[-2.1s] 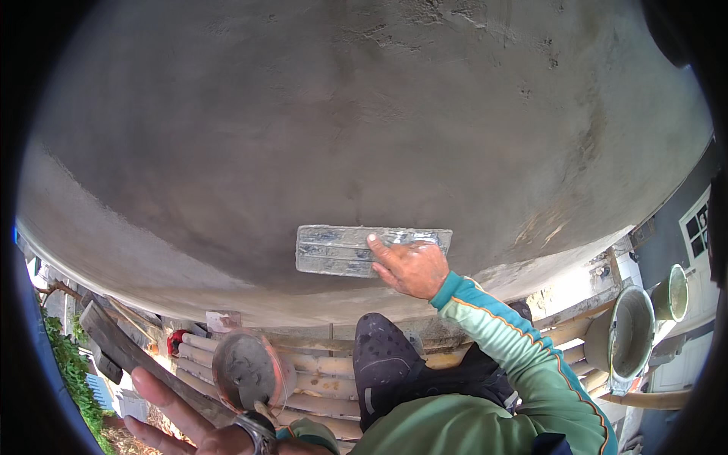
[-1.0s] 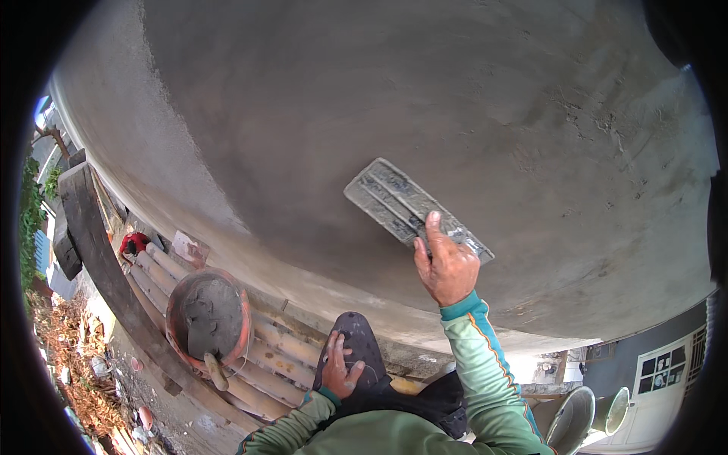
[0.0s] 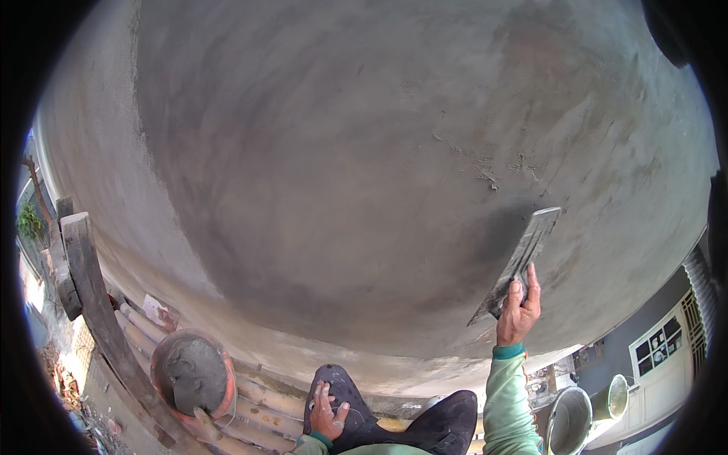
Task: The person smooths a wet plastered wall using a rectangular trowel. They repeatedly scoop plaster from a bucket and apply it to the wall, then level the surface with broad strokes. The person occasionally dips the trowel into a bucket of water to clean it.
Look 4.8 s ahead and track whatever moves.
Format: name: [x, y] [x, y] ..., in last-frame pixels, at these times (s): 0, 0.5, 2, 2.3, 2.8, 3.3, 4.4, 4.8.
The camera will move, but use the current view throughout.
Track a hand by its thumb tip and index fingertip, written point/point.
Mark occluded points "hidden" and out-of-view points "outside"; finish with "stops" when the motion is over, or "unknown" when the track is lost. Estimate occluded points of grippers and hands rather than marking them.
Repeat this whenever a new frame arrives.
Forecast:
rectangular plastering trowel: [519, 264] [321, 252] [352, 218] [361, 302] [422, 307] [442, 208] [380, 334] [489, 272]
right hand: [510, 282]/[525, 263] [325, 271]/[323, 240] [367, 256]/[373, 221] [375, 314]/[365, 285] [434, 310]/[427, 287] [436, 243]/[454, 212] [393, 343]/[384, 320] [484, 291]/[494, 270]

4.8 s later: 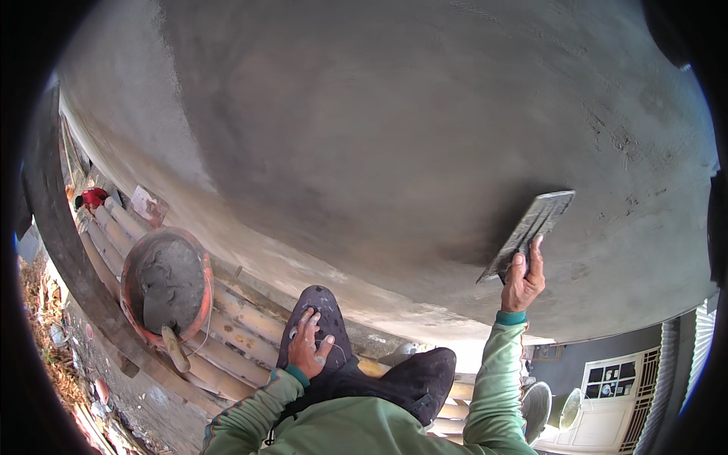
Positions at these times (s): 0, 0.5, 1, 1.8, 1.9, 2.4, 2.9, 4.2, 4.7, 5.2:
rectangular plastering trowel: [527, 235] [385, 230] [578, 90] [575, 135] [588, 143] [674, 222] [622, 100] hidden [603, 84] [671, 93]
left hand: [331, 339]/[317, 315] [331, 337]/[315, 314] [330, 334]/[316, 312] [324, 332]/[314, 311] [328, 329]/[318, 306] [332, 324]/[325, 301] [336, 323]/[329, 301] stops
right hand: [516, 255]/[532, 235] [400, 256]/[409, 225] [591, 118]/[596, 93] [556, 184]/[594, 152] [573, 176]/[605, 149] [674, 224]/[683, 223] [633, 144]/[637, 116] unknown

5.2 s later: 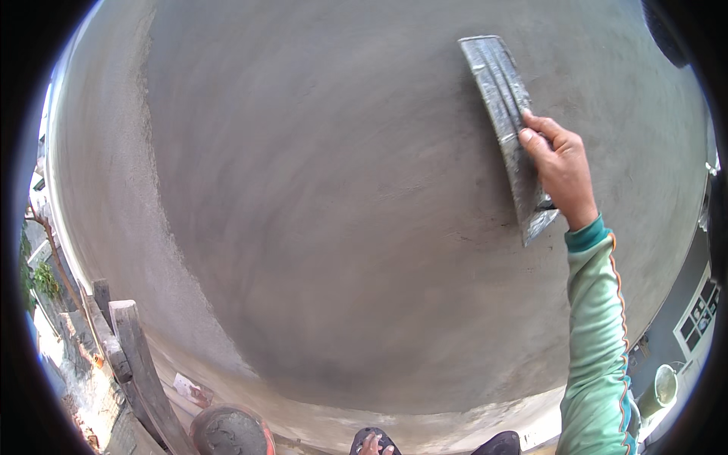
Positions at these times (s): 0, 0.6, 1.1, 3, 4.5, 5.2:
rectangular plastering trowel: [512, 134] [336, 327] [402, 221] [270, 230] [356, 222] [447, 189]
right hand: [527, 132]/[523, 120] [333, 330]/[320, 307] [414, 237]/[418, 206] [278, 248]/[275, 218] [376, 236]/[379, 205] [452, 202]/[451, 172]

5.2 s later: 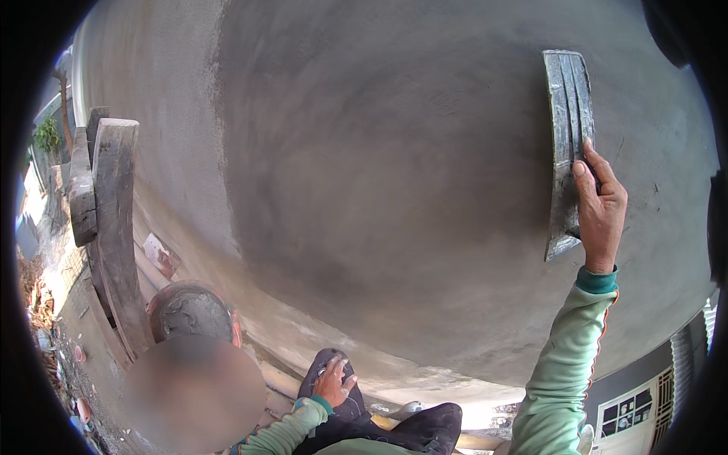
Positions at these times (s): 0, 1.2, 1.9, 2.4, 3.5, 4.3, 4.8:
rectangular plastering trowel: [569, 150] [357, 222] [486, 184] [387, 125] [544, 229] [484, 296] [563, 283]
left hand: [354, 379]/[345, 362] [335, 368]/[324, 354] [341, 369]/[330, 355] [342, 370]/[331, 356] [294, 374]/[295, 354] [300, 372]/[303, 356] [308, 400]/[307, 383]
right hand: [570, 165]/[576, 139] [373, 240]/[372, 209] [505, 219]/[520, 188] [392, 147]/[396, 121] [550, 260]/[560, 232] [480, 308]/[487, 284] [558, 302]/[569, 289]

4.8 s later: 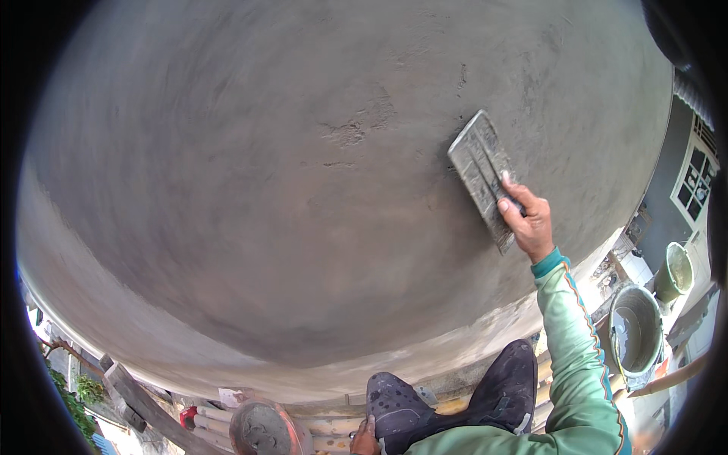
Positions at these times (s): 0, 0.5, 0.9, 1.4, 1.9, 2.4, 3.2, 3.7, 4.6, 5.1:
rectangular plastering trowel: [489, 179] [499, 236] outside [255, 69] hidden [89, 168] [420, 341] [415, 354] [378, 360] [300, 413]
pointed trowel with wooden handle: hidden hidden hidden hidden hidden hidden outside outside [270, 446] [257, 443]
left hand: [379, 427]/[372, 414] [376, 418]/[365, 402] [381, 402]/[369, 385] [380, 395]/[366, 377] [382, 392]/[368, 375] [385, 408]/[367, 392] outside outside outside outside
right hand: [502, 202]/[502, 177] [508, 241]/[512, 228] outside [277, 83]/[276, 51] unknown

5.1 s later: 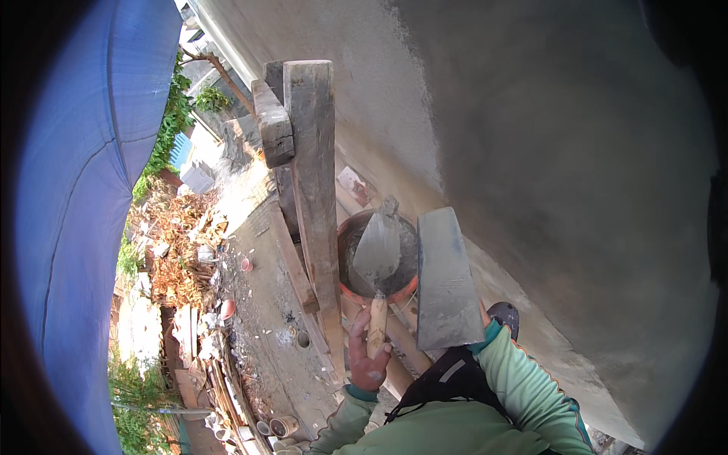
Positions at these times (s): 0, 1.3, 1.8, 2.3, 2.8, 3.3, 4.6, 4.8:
rectangular plastering trowel: [447, 282] hidden hidden [703, 309] hidden [676, 273] [635, 256] [704, 259]
pointed trowel with wooden handle: [378, 271] hidden hidden hidden hidden hidden hidden [463, 353]
left hand: [384, 345]/[365, 315] [411, 301]/[400, 273] [447, 348]/[458, 336] [468, 345]/[480, 328] [477, 352]/[488, 337] [502, 358]/[513, 341] [502, 349]/[506, 333] [503, 351]/[506, 337]

